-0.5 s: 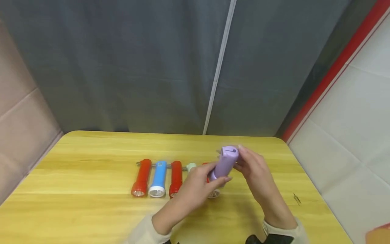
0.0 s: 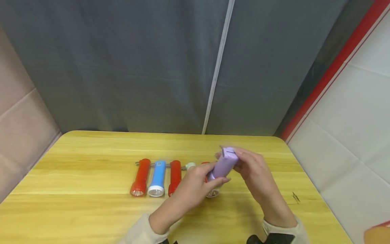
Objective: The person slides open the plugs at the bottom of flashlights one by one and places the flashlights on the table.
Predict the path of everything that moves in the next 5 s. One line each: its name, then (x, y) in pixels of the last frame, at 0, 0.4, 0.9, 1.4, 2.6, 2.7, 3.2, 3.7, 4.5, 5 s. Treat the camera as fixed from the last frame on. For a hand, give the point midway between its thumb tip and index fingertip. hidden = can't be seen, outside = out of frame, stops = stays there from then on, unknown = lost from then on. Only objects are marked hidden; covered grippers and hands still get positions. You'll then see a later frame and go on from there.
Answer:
purple flashlight: (222, 167) (223, 168) (223, 169) (223, 170) (224, 174) stops
left hand: (226, 176) (226, 177) (226, 179) (226, 180) (228, 184) stops
right hand: (228, 149) (228, 152) (227, 155) (227, 158) stops

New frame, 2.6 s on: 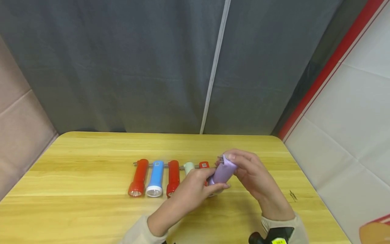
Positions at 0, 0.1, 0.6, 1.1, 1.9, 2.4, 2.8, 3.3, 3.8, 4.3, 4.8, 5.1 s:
purple flashlight: (222, 173) (222, 174) (222, 173) (222, 173) (222, 173) (222, 173) (222, 174) (222, 175) (221, 168) (221, 167) (228, 166) (230, 166)
left hand: (226, 183) (226, 183) (226, 183) (226, 183) (227, 185) (226, 184) (227, 185) (227, 185) (226, 180) (226, 177) (226, 178) (233, 179)
right hand: (225, 160) (225, 160) (225, 159) (226, 157) (226, 158) (225, 158) (225, 160) (225, 160) (221, 156) (222, 158) (230, 153) (230, 154)

